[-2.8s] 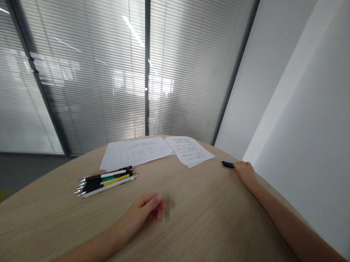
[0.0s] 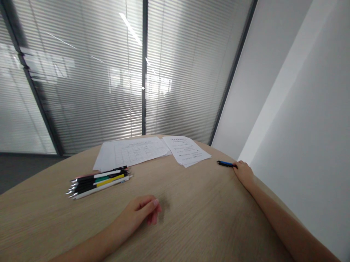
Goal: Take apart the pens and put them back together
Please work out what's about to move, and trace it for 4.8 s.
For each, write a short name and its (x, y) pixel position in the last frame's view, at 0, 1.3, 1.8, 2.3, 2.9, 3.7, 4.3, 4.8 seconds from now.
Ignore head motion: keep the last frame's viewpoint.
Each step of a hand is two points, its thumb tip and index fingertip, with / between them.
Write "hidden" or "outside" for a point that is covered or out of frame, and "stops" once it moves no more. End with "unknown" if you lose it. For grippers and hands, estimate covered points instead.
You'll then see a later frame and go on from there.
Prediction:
white pen: (103, 188) (101, 191) (109, 207) (165, 230) (172, 189) (168, 194) (152, 212) (139, 207)
left hand: (161, 200)/(158, 217) (109, 183)/(112, 186) (123, 196)/(121, 201) (172, 221)/(169, 222) (158, 196)/(156, 193) (153, 191)/(155, 189) (137, 175)/(145, 199) (131, 174)/(129, 191)
right hand: (235, 166)/(233, 166) (220, 170)/(217, 168) (220, 170)/(217, 168) (195, 192)/(186, 194) (190, 181)/(192, 194) (185, 194)/(190, 204) (177, 241)/(179, 229) (186, 203)/(179, 209)

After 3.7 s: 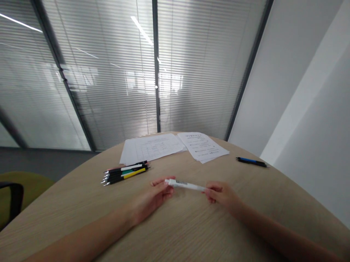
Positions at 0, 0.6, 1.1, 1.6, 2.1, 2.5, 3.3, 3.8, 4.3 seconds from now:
white pen: (187, 186) (175, 202) (161, 197) (164, 203) (163, 198) (163, 199) (176, 201) (187, 183) (191, 188)
left hand: (172, 183)/(174, 181) (158, 167)/(166, 189) (151, 166)/(151, 182) (154, 171)/(152, 186) (150, 167)/(151, 182) (154, 169)/(150, 183) (169, 191)/(170, 188) (172, 187)/(172, 179) (174, 201)/(179, 190)
right hand: (204, 188)/(209, 198) (199, 231)/(198, 221) (205, 196)/(198, 202) (204, 183)/(202, 193) (210, 184)/(204, 175) (209, 185)/(204, 175) (203, 195)/(197, 200) (206, 179)/(210, 195) (208, 178)/(213, 195)

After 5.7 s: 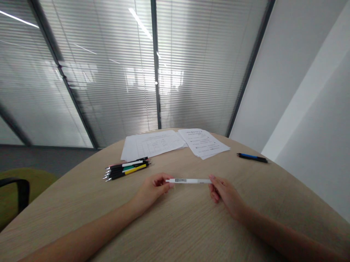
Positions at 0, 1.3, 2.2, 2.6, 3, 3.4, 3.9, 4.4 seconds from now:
left hand: (174, 186)/(174, 182) (169, 172)/(172, 194) (165, 170)/(175, 174) (177, 186)/(175, 185) (172, 176)/(173, 196) (177, 190)/(177, 180) (176, 181)/(172, 193) (170, 175)/(166, 203)

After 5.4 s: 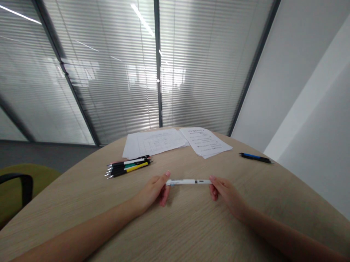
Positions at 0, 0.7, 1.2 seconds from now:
left hand: (170, 172)/(165, 202) (170, 171)/(167, 199) (171, 170)/(172, 193)
right hand: (209, 176)/(212, 194) (211, 174)/(207, 187) (209, 177)/(207, 186)

